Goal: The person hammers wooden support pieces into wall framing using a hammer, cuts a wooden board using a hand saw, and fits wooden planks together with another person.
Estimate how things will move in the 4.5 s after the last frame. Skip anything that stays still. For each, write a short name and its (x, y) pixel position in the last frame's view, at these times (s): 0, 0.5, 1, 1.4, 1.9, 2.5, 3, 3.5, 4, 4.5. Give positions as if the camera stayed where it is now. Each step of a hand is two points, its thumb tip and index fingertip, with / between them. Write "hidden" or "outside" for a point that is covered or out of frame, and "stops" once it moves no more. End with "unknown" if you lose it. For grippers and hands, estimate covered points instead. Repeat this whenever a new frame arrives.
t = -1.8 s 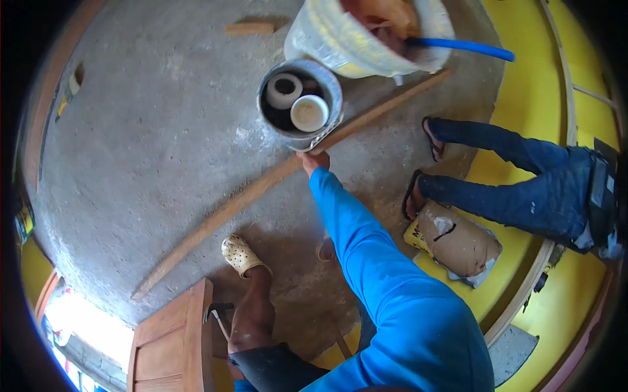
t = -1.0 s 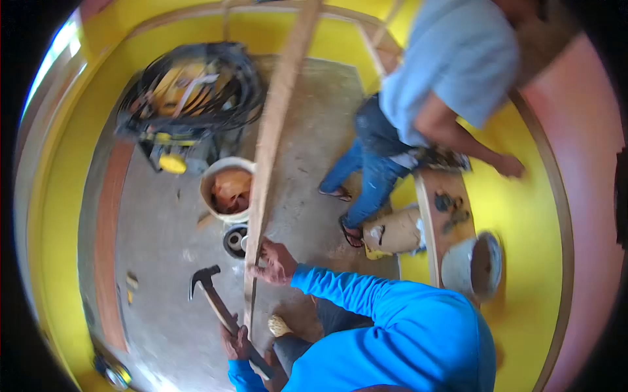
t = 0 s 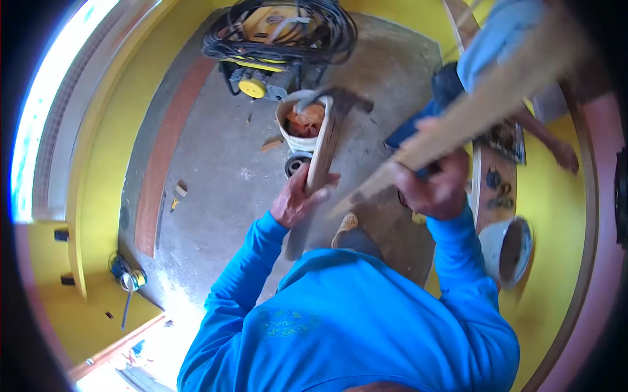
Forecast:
long wooden plank: (432, 145) (477, 119) (451, 133) (455, 153) (472, 138) (531, 119) (532, 128) (570, 145) (547, 131) (445, 89)
claw hammer: (322, 162) (253, 230) (228, 207) (226, 200) (251, 100) (257, 48) (250, 42) (275, 35) (243, 40) (243, 40)
left hand: (330, 193)/(328, 169) (261, 225)/(258, 228) (230, 204)/(226, 203) (226, 196)/(224, 195) (246, 109)/(241, 111) (265, 38)/(262, 36) (246, 44)/(246, 41) (273, 37)/(280, 30) (256, 72)/(263, 63) (216, 62)/(218, 59)
right hand: (397, 168)/(418, 128) (458, 125)/(471, 111) (473, 120)/(486, 116) (461, 159)/(474, 147) (480, 139)/(489, 136) (477, 106)/(490, 118) (477, 119)/(493, 122) (514, 140)/(514, 144) (585, 117)/(579, 124) unknown

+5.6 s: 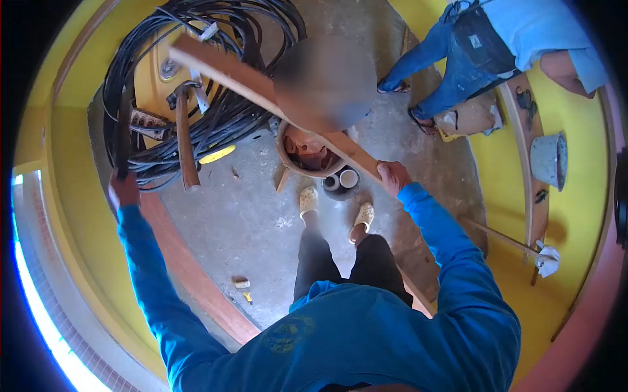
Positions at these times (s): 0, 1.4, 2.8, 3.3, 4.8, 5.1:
long wooden plank: (363, 162) (307, 223) (298, 251) (299, 251) (307, 254) (310, 256)
hand saw with black handle: (124, 127) (339, 281) (318, 298) (311, 297) (318, 298) (317, 287)
left hand: (132, 173)/(129, 174) (321, 317)/(313, 301) (318, 334)/(310, 322) (318, 334)/(309, 322) (322, 336)/(317, 325) (323, 325)/(316, 315)
right hand: (376, 165)/(375, 169) (322, 220)/(325, 222) (310, 257)/(312, 248) (307, 256)/(311, 247) (311, 258)/(313, 249) (315, 259)/(316, 251)

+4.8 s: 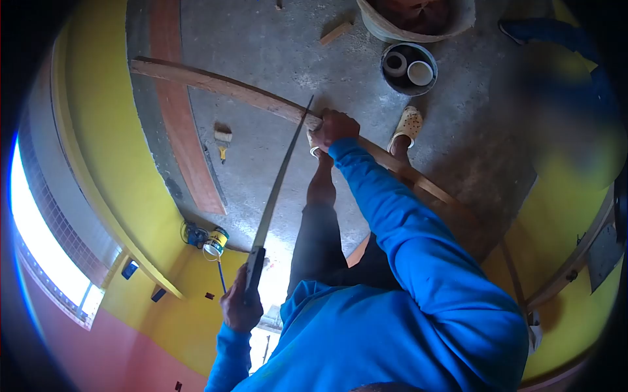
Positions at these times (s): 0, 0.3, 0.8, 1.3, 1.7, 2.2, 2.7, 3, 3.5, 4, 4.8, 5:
long wooden plank: (312, 121) (315, 127) (313, 125) (313, 121) (317, 121) (318, 119) (322, 120) (326, 114) (331, 111) (398, 131) hidden hidden
hand saw with black handle: (273, 201) (288, 175) (275, 206) (292, 136) (290, 131) (306, 105) (293, 146) (307, 99) (295, 114) (288, 113) outside outside
left hand: (256, 264)/(257, 242) (271, 244)/(269, 222) (263, 262)/(260, 241) (280, 209)/(275, 189) (282, 207)/(279, 186) (290, 183)/(288, 162) (281, 228)/(277, 206) (298, 173)/(295, 152) (289, 195)/(286, 175) (285, 181)/(275, 161) (410, 137)/(412, 124) (498, 250)/(485, 241)
right hand: (315, 130)/(325, 119) (319, 135)/(328, 125) (316, 137)/(325, 127) (317, 134)/(324, 125) (319, 135)/(325, 123) (321, 132)/(326, 124) (327, 126)/(332, 118) (328, 123)/(335, 114) (330, 119)/(337, 110) (344, 108)/(356, 103) unknown

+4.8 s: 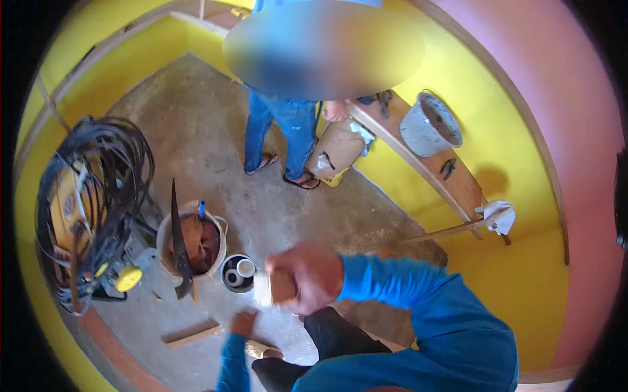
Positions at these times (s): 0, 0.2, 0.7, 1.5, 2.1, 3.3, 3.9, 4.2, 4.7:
long wooden plank: (285, 289) (547, 125) (545, 216) (289, 204) (419, 72) (375, 33) (378, 33) (370, 43) (383, 41)
left hand: (255, 317)/(251, 310) (331, 302)/(334, 304) (374, 209)/(402, 214) (433, 257)/(428, 233) (374, 119)/(360, 102) (352, 69)/(344, 64) (353, 64)/(345, 64) (347, 67)/(340, 67) (350, 57)/(343, 54)
right hand: (278, 300)/(278, 279) (523, 114)/(529, 86) unknown

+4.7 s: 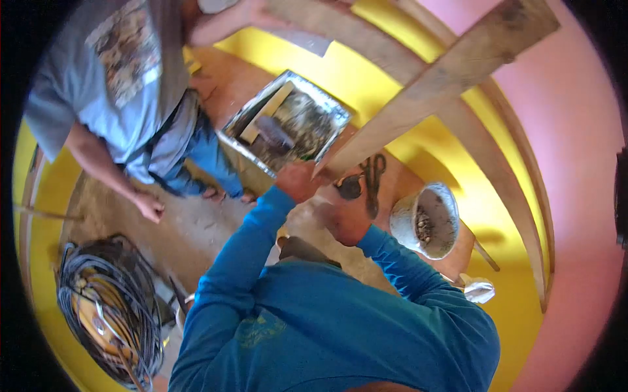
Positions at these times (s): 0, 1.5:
long wooden plank: (378, 132) (395, 118)
left hand: (325, 178)/(316, 164) (422, 110)/(427, 69)
right hand: (326, 222)/(321, 217) (424, 177)/(430, 154)

